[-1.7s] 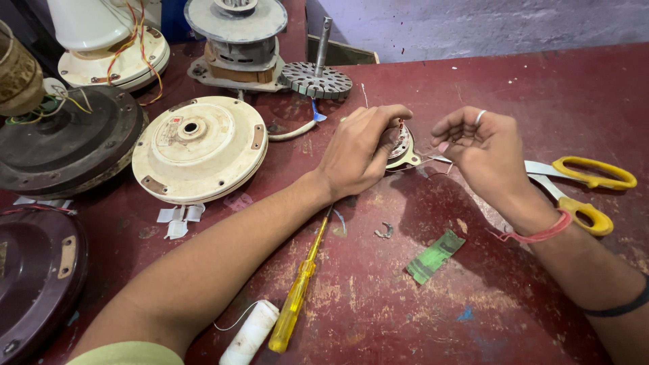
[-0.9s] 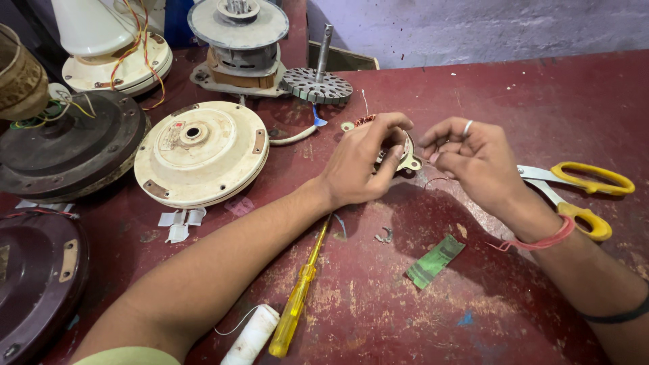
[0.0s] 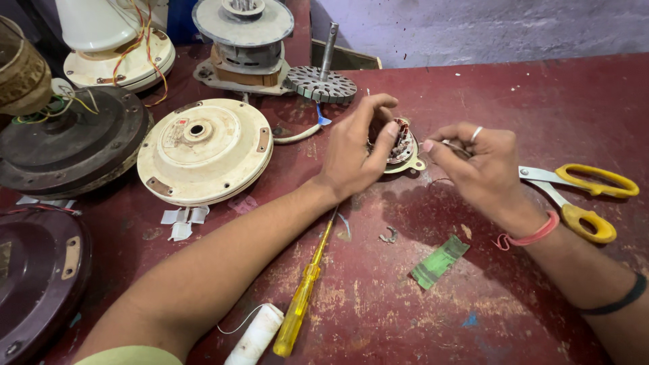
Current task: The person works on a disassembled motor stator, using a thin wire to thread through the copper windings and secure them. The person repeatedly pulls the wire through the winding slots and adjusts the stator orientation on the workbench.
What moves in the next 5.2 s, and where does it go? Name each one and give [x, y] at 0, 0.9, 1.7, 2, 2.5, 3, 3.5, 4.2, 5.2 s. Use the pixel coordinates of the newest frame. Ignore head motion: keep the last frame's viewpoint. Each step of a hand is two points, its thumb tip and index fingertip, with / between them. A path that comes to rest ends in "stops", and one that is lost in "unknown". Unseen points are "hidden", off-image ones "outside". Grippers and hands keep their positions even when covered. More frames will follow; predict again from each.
thin lacing wire: [446, 146] [430, 150] [432, 147] [429, 147] [427, 154] [433, 148] [432, 148] [428, 145] [424, 148]
left hand: [393, 125]/[391, 102] [391, 133]/[402, 123] [396, 141]/[400, 138] [396, 142]/[397, 141] [393, 144]/[395, 143] [393, 145]/[395, 144] [394, 147]/[394, 145] [391, 144]/[394, 142] [395, 138]/[402, 130]
right hand: [429, 143]/[428, 142] [417, 155]/[411, 161] [424, 149]/[418, 149] [416, 150]/[417, 152] [416, 158]/[421, 153] [424, 150]/[422, 141] [429, 148]/[429, 152] [419, 146]/[417, 157] [410, 153]/[408, 149]

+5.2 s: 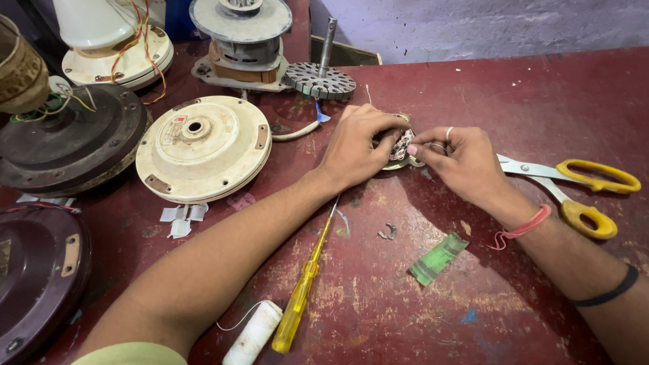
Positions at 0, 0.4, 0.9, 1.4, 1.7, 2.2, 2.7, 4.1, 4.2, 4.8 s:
thin lacing wire: [427, 145] [423, 146] [421, 146] [426, 157] [426, 154] [421, 137] [421, 142] [430, 152] [435, 151] [499, 111]
left hand: [397, 135]/[404, 127] [388, 140]/[399, 136] [390, 130]/[403, 111] [389, 130]/[395, 107] [382, 123]/[383, 107] [396, 127]/[398, 116] [401, 136]/[406, 118] [408, 134]/[404, 126] [402, 129]/[402, 124] [387, 138]/[400, 120]
right hand: [412, 150]/[410, 146] [412, 151]/[410, 143] [422, 147]/[429, 150] [424, 147]/[434, 161] [429, 150]/[434, 164] [425, 143]/[412, 124] [425, 141]/[420, 140] [442, 149]/[442, 156] [448, 145]/[446, 152] [515, 103]/[506, 109]

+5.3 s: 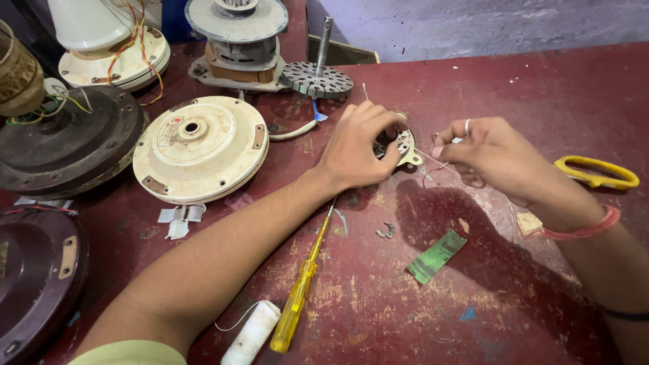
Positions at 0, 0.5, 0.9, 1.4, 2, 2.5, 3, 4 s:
thin lacing wire: [438, 158] [439, 163] [434, 158] [431, 162] [388, 182] stops
left hand: [394, 145]/[401, 127] [395, 147]/[402, 128] [396, 147]/[402, 127] [397, 141]/[399, 122] [398, 142]/[391, 121] [399, 146]/[390, 141] [395, 148]/[385, 150] [393, 149]/[379, 150]
right hand: [434, 153]/[435, 155] [433, 179]/[445, 171] [429, 169]/[424, 172] [434, 135]/[430, 160] [378, 205]/[390, 206] [381, 209]/[386, 206] [381, 211]/[392, 215] [374, 209]/[386, 214]

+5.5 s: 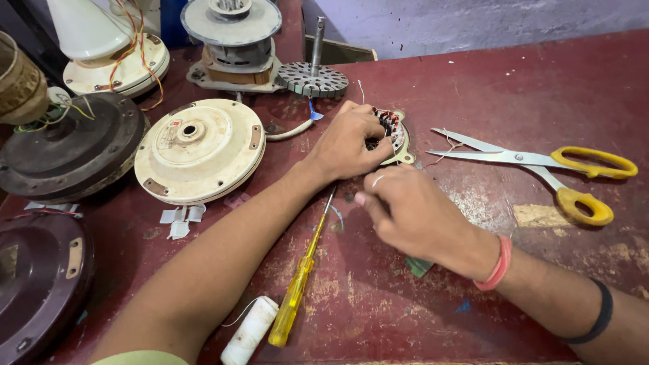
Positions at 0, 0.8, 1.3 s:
thin lacing wire: [375, 174] [395, 138] [394, 138]
right hand: [361, 199]/[377, 205] [399, 144]/[410, 151] [397, 151]/[409, 160]

